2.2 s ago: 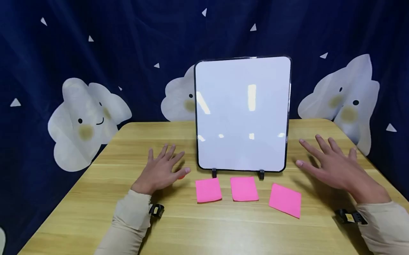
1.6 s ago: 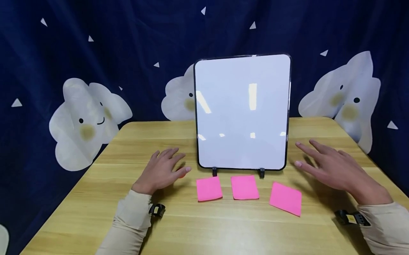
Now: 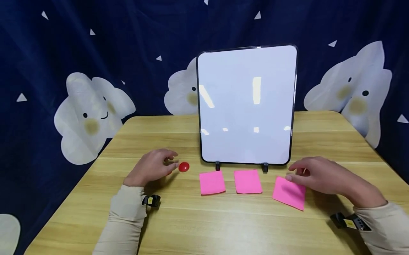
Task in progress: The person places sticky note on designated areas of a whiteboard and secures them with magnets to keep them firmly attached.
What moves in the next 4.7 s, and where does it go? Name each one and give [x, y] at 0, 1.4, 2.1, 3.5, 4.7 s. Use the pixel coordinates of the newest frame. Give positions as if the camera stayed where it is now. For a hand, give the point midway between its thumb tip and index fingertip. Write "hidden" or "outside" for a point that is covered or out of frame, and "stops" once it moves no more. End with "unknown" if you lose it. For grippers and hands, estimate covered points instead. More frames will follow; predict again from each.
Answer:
pink sticky note: [289, 193] [289, 191] [286, 187] [288, 187] [281, 174]
left hand: [176, 162] [170, 170] stops
right hand: [287, 176] [287, 184] [286, 180] [289, 178] [285, 167]

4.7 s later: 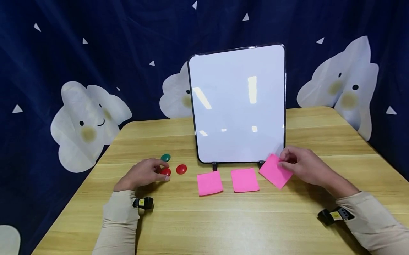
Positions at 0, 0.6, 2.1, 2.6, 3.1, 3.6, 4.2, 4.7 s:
pink sticky note: [276, 171] [274, 165] [272, 152] [271, 146] [272, 143] [271, 137] [272, 128] [273, 122]
right hand: [280, 164] [280, 160] [277, 148] [275, 141] [275, 137] [275, 129] [277, 121] [280, 115]

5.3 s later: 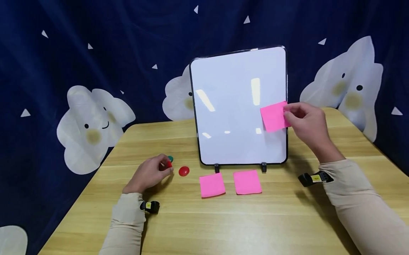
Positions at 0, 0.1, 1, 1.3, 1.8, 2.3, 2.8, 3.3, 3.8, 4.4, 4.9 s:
round red magnet: [169, 165] [169, 165] [174, 159] [178, 157] [184, 154] [190, 149] [198, 145] [208, 138] [218, 130] [229, 124] [238, 120]
left hand: [170, 170] [170, 169] [174, 161] [179, 160] [185, 156] [191, 152] [200, 149] [209, 141] [219, 131] [231, 125] [239, 120]

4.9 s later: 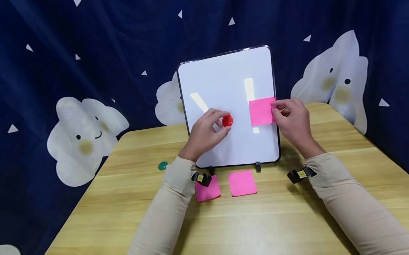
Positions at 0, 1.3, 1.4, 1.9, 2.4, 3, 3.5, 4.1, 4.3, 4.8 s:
round red magnet: [228, 121] [246, 105] [246, 103] [256, 101] [262, 99] stops
left hand: [229, 122] [248, 105] [248, 103] [258, 101] [262, 99] [261, 99] [261, 100] [261, 100] [257, 101] [245, 112]
right hand: [273, 106] [271, 106] [272, 106] [272, 106] [272, 105] [272, 105] [272, 105] [272, 105] [272, 105] [260, 116]

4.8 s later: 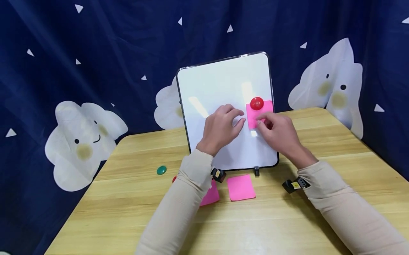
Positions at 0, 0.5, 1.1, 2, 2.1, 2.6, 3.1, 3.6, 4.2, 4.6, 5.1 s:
pink sticky note: [241, 188] [241, 188] [241, 188] [241, 188] [241, 188] [241, 188] [241, 188] [239, 191] [238, 194] [238, 196] [236, 197]
left hand: [243, 117] [237, 135] [222, 154] [192, 162] [188, 162] [179, 165] [177, 171] [178, 174] [179, 177] stops
right hand: [259, 121] [243, 138] [235, 157] [240, 177] [241, 178] [243, 184] [247, 191] [242, 191] [240, 191] stops

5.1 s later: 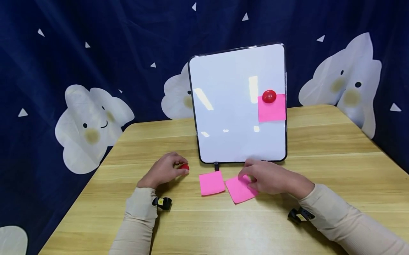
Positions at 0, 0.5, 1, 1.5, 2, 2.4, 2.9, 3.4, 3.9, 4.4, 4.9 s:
pink sticky note: [242, 189] [241, 186] [240, 185] [242, 185] [244, 184] [244, 181] [244, 179] [244, 177] [243, 175] [242, 171] [241, 163]
round red magnet: [184, 168] [184, 169] [184, 168] [184, 168] [184, 168] [184, 168] [184, 168] [184, 167] [186, 164] [187, 161] [187, 160]
right hand: [244, 184] [247, 187] [249, 187] [250, 183] [249, 179] [248, 175] [247, 174] [245, 172] [244, 169] [244, 164] [246, 158]

